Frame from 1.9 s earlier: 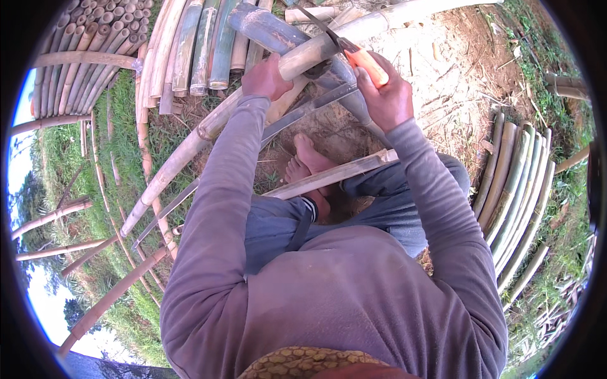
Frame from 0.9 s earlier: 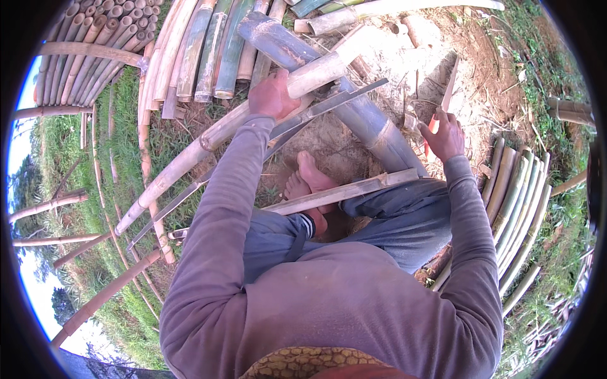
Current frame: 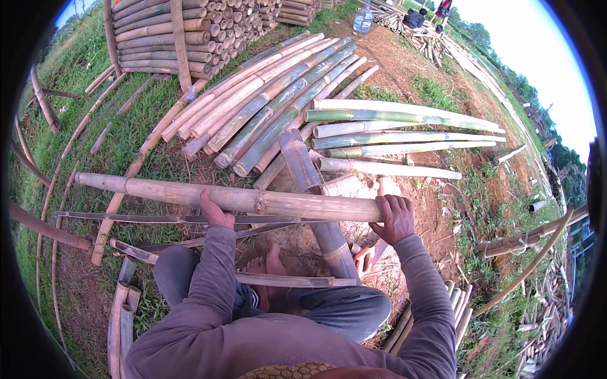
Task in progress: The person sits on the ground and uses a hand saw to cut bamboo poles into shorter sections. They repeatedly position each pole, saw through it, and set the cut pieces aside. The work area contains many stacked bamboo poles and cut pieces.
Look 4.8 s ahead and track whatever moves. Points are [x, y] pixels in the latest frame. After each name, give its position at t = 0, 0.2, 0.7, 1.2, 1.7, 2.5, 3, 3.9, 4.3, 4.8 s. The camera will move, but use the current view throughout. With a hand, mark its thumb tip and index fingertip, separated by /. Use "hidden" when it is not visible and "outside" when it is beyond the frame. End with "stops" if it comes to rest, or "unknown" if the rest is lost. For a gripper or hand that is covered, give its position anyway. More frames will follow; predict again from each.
thick tan bamboo pole: [232, 198] [254, 200] [338, 189] [313, 164] [250, 112] [231, 128] stops
pale bamboo pole: [391, 170] [391, 170] [391, 170] [391, 170] [391, 170] [391, 170] [390, 168] [258, 191] [244, 197] [230, 198]
split bamboo measuring stick: [242, 279] [242, 279] [242, 279] [242, 279] [242, 279] [242, 279] [242, 279] [242, 279] [242, 279] [192, 269]
left hand: [204, 186]/[211, 184] [257, 196]/[260, 193] [367, 221]/[349, 215] [316, 184]/[302, 163] [222, 165]/[212, 144] [301, 165]/[306, 148] [316, 173]/[321, 161] [120, 196]/[129, 171] [151, 197]/[142, 180] [167, 254]/[153, 266]
right hand: [373, 222]/[379, 198] [414, 260]/[425, 242] [405, 354]/[424, 337] [308, 243]/[303, 244] [255, 198]/[261, 186] [331, 245]/[341, 236] [321, 248]/[341, 240] [343, 207]/[352, 183] [326, 210]/[327, 187] [289, 207]/[290, 187]

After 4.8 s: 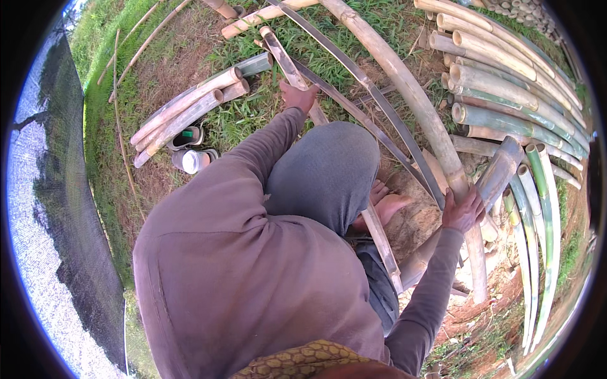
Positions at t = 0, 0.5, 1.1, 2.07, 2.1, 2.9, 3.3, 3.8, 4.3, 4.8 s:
hand saw with orange handle: [455, 290] [455, 290] [455, 290] [455, 290] [455, 290] [437, 290] [433, 278] [451, 315] [456, 284] [466, 271]
pale bamboo pole: [427, 118] [425, 136] [410, 121] [415, 139] [421, 146] [464, 177] [451, 166] stops
split bamboo measuring stick: [322, 123] [351, 108] [417, 88] [406, 110] [411, 115] [454, 148] [439, 134] [447, 143] stops
left hand: [314, 87]/[286, 81] [325, 50]/[338, 61] [389, 61]/[374, 62] [345, 30]/[351, 30] [342, 25]/[345, 27] [422, 127]/[447, 120] [411, 128]/[435, 116] [415, 129]/[441, 119] stops
right hand: [453, 191]/[474, 184] [380, 227]/[393, 218] [429, 224]/[449, 213] [417, 161]/[434, 148] [416, 161]/[434, 148] [424, 284]/[427, 287] [415, 272]/[410, 271] [438, 311]/[436, 313] [426, 303]/[437, 305] [440, 292]/[450, 291]

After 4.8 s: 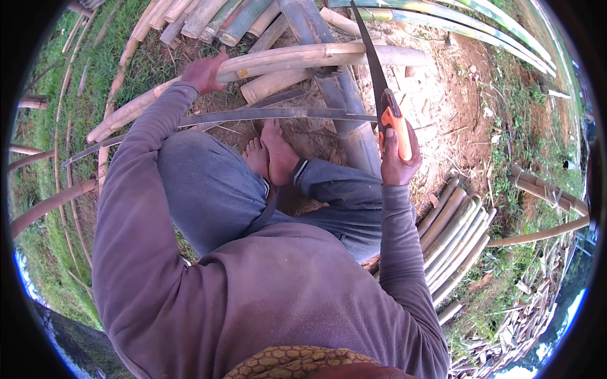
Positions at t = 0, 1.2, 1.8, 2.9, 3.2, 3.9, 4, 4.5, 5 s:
hand saw with orange handle: [383, 90] [383, 81] [380, 79] [380, 69] [391, 104] [370, 44] [372, 49] [369, 40] [375, 51]
pale bamboo pole: [256, 67] [249, 67] [246, 70] [249, 72] stops
split bamboo measuring stick: [230, 65] [207, 110] stops
left hand: [222, 86]/[226, 58] [298, 70]/[297, 51] [298, 65]/[296, 50] [307, 72]/[299, 53] [305, 74]/[300, 56] [312, 75]/[304, 57] stops
right hand: [390, 131]/[400, 119] [393, 119]/[403, 108] [390, 117]/[396, 107] [397, 104]/[400, 95] [407, 148]/[413, 130] [388, 69]/[391, 62] [389, 76]/[392, 69] [385, 64]/[388, 57] [393, 81]/[395, 74]

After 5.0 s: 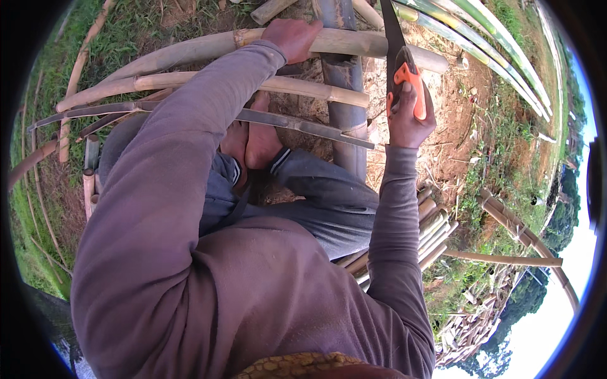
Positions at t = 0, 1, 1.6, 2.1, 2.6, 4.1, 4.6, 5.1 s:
hand saw with orange handle: [398, 52] [399, 56] [400, 86] [390, 110] [435, 108] [380, 359] stops
pale bamboo pole: [242, 41] [242, 41] [242, 42] [251, 47] [277, 35] [248, 70] stops
left hand: [311, 51]/[311, 32] [306, 49]/[308, 29] [307, 48]/[307, 31] [301, 52]/[301, 31] [285, 37]/outside unknown
right hand: [409, 89]/[410, 81] [410, 93]/[420, 84] [407, 133]/[416, 119] [391, 170]/[406, 155] [404, 166]/[429, 161] unknown

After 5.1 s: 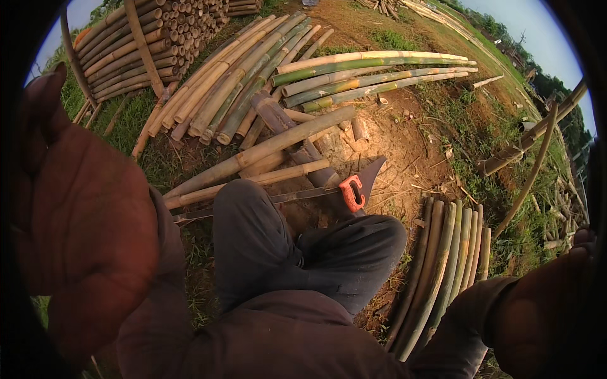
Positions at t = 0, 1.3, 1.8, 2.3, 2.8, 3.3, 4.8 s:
hand saw with orange handle: [361, 184] [351, 152] [342, 148] [338, 143] [333, 138] [333, 138] [327, 137]
pale bamboo pole: [261, 152] [273, 161] [274, 161] [275, 161] [273, 161] [273, 161] [266, 157]
split bamboo measuring stick: [254, 180] [254, 180] [254, 180] [254, 180] [254, 180] [254, 180] [245, 163]

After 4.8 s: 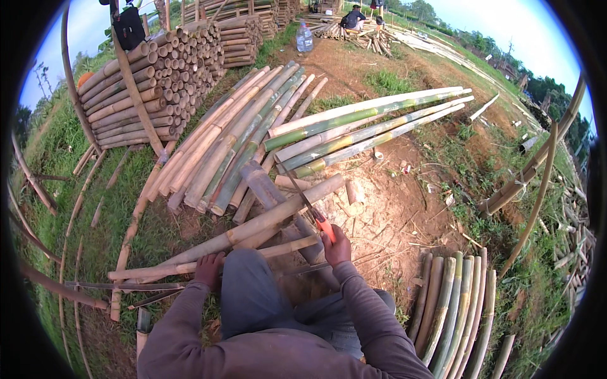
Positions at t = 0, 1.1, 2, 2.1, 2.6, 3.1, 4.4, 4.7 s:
hand saw with orange handle: [309, 206] [309, 203] [316, 207] [318, 209] [319, 220] [303, 208] [315, 243] [317, 240]
pale bamboo pole: [256, 226] [256, 226] [233, 237] [235, 238] [223, 236] [223, 231] [233, 230] [238, 228]
split bamboo measuring stick: [218, 262] [200, 275] [154, 279] stops
left hand: [222, 270]/[222, 254] [201, 279]/[200, 264] [219, 255]/[213, 231] [217, 257]/[216, 237] [209, 248]/[212, 231] [252, 235]/[251, 210] [266, 230]/[261, 212] [272, 228]/[267, 208]
right hand: [324, 234]/[331, 226] [324, 225]/[334, 222] [331, 235]/[338, 225] [331, 238]/[338, 227] [333, 246]/[338, 234] [315, 228]/[319, 221] [325, 272]/[332, 261] [323, 270]/[334, 257]

